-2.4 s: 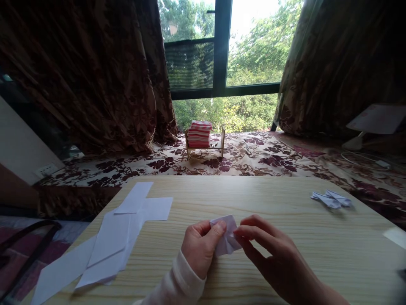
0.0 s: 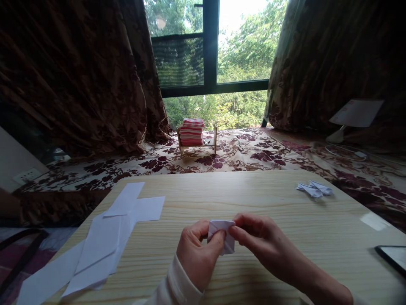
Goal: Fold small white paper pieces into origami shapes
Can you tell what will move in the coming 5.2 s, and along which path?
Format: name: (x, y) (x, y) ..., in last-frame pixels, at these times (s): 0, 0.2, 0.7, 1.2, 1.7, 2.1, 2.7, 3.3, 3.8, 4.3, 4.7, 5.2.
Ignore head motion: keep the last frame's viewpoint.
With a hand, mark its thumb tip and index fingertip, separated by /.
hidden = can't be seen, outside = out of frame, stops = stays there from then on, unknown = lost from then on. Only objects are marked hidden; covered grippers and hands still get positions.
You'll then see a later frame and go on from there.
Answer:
small folded white origami paper: (222, 236) (219, 230) (219, 235) (221, 241) (223, 243) (219, 241) (218, 241) (220, 242) (217, 229) (223, 238) stops
left hand: (226, 230)/(230, 241) (227, 227)/(232, 232) (227, 235)/(227, 246) (231, 238)/(230, 248) (233, 244)/(233, 250) (226, 239)/(227, 249) (227, 235)/(225, 247) (227, 234)/(223, 249) (224, 220)/(227, 235) (231, 227)/(236, 239) (226, 227)/(236, 246) (229, 230)/(233, 235)
right hand: (228, 230)/(231, 241) (229, 223)/(232, 239) (232, 229)/(227, 228) (233, 232)/(227, 237) (235, 233)/(231, 240) (234, 236)/(225, 241) (235, 235)/(227, 241) (235, 235)/(226, 242) (227, 223)/(229, 235) (225, 224)/(227, 237) (225, 218)/(233, 239) (228, 220)/(235, 240)

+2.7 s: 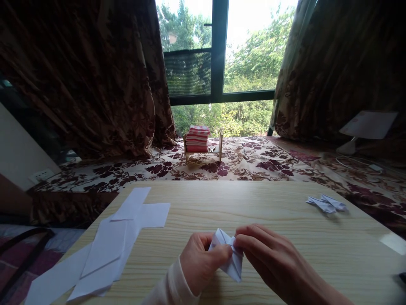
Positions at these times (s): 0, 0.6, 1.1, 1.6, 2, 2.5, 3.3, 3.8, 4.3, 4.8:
small folded white origami paper: (226, 253) (229, 254) (225, 241) (232, 250) (232, 252) (233, 250) (241, 245) (232, 235) (232, 245) (230, 249)
left hand: (236, 248)/(234, 260) (236, 246)/(232, 262) (233, 232)/(235, 247) (240, 239)/(245, 253) (235, 239)/(245, 259) (238, 242)/(242, 247) (238, 238)/(240, 257) (232, 234)/(236, 249) (236, 240)/(242, 241) (233, 241)/(237, 252)
right hand: (244, 248)/(236, 253) (245, 248)/(235, 254) (236, 234)/(237, 247) (234, 236)/(235, 250) (234, 229)/(242, 252) (237, 232)/(244, 253) (240, 229)/(243, 246) (233, 241)/(229, 252) (237, 233)/(239, 245) (243, 235)/(242, 243)

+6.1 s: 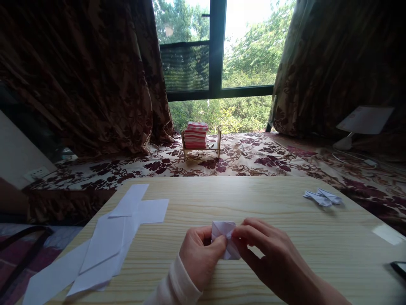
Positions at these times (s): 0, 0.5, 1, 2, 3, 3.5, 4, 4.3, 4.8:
small folded white origami paper: (225, 240) (224, 240) (221, 236) (225, 240) (226, 220) (226, 220) (223, 225) (225, 231) (222, 235)
left hand: (231, 239)/(238, 246) (228, 237)/(232, 246) (230, 231)/(232, 234) (228, 236)/(234, 245) (215, 215)/(224, 233) (217, 215)/(223, 231) (223, 221)/(227, 229) (226, 224)/(229, 232) (230, 227)/(231, 233)
right hand: (237, 239)/(235, 246) (238, 244)/(232, 250) (236, 240)/(227, 238) (231, 238)/(235, 253) (233, 227)/(233, 242) (232, 227)/(233, 242) (237, 222)/(233, 217) (242, 235)/(232, 220) (237, 235)/(229, 233)

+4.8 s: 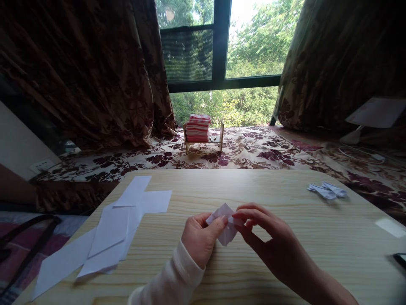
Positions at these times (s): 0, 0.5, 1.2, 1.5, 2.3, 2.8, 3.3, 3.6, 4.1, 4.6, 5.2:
small folded white origami paper: (225, 225) (228, 229) (227, 227) (227, 228) (231, 226) (237, 222) (235, 228) (237, 230) (231, 232) (230, 228) (228, 225)
left hand: (233, 217)/(234, 223) (232, 223)/(233, 236) (234, 225)/(236, 235) (233, 226)/(235, 239) (237, 221)/(239, 222) (222, 207)/(225, 229) (232, 217)/(234, 222) (235, 221)/(237, 228) (239, 228)/(238, 241) (236, 222)/(239, 236) (231, 215)/(232, 220)
right hand: (240, 225)/(233, 223) (239, 224)/(237, 230) (235, 222)/(235, 225) (233, 224)/(234, 235) (241, 211)/(247, 234) (246, 209)/(247, 227) (241, 215)/(243, 230) (242, 217)/(245, 233) (237, 222)/(240, 235) (239, 212)/(246, 238) (233, 222)/(240, 239)

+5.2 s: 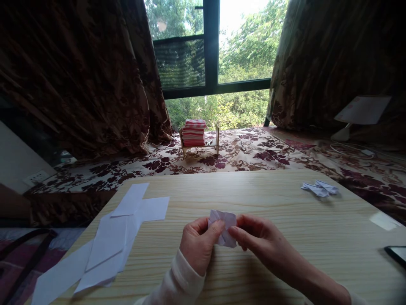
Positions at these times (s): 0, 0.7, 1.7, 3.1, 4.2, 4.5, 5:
small folded white origami paper: (223, 229) (225, 219) (225, 217) (227, 219) (228, 225) (230, 233) (228, 231)
left hand: (226, 219)/(228, 224) (222, 216)/(227, 230) (224, 219)/(220, 241) (228, 229)/(225, 238) (226, 220)/(227, 216) (228, 225)/(234, 227) (226, 222)/(234, 225)
right hand: (228, 226)/(236, 242) (240, 237)/(228, 229) (234, 232)/(229, 239) (228, 229)/(225, 237) (236, 218)/(233, 221) (238, 223)/(235, 226) (239, 230)/(224, 221)

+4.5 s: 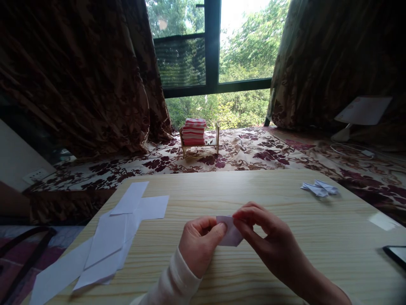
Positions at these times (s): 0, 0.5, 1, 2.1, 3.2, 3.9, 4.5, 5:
small folded white origami paper: (230, 231) (227, 230) (228, 238) (227, 228) (234, 231) (235, 237) (231, 226) (238, 242)
left hand: (228, 224)/(233, 226) (226, 221)/(233, 224) (226, 224)/(229, 240) (220, 218)/(229, 231) (231, 227)/(236, 230) (233, 231)/(234, 242) (227, 223)/(233, 224) (230, 231)/(230, 243)
right hand: (237, 222)/(234, 225) (239, 229)/(223, 220) (239, 231)/(223, 226) (234, 223)/(232, 233) (238, 226)/(235, 230) (237, 228)/(236, 241) (239, 221)/(240, 231) (240, 226)/(246, 243)

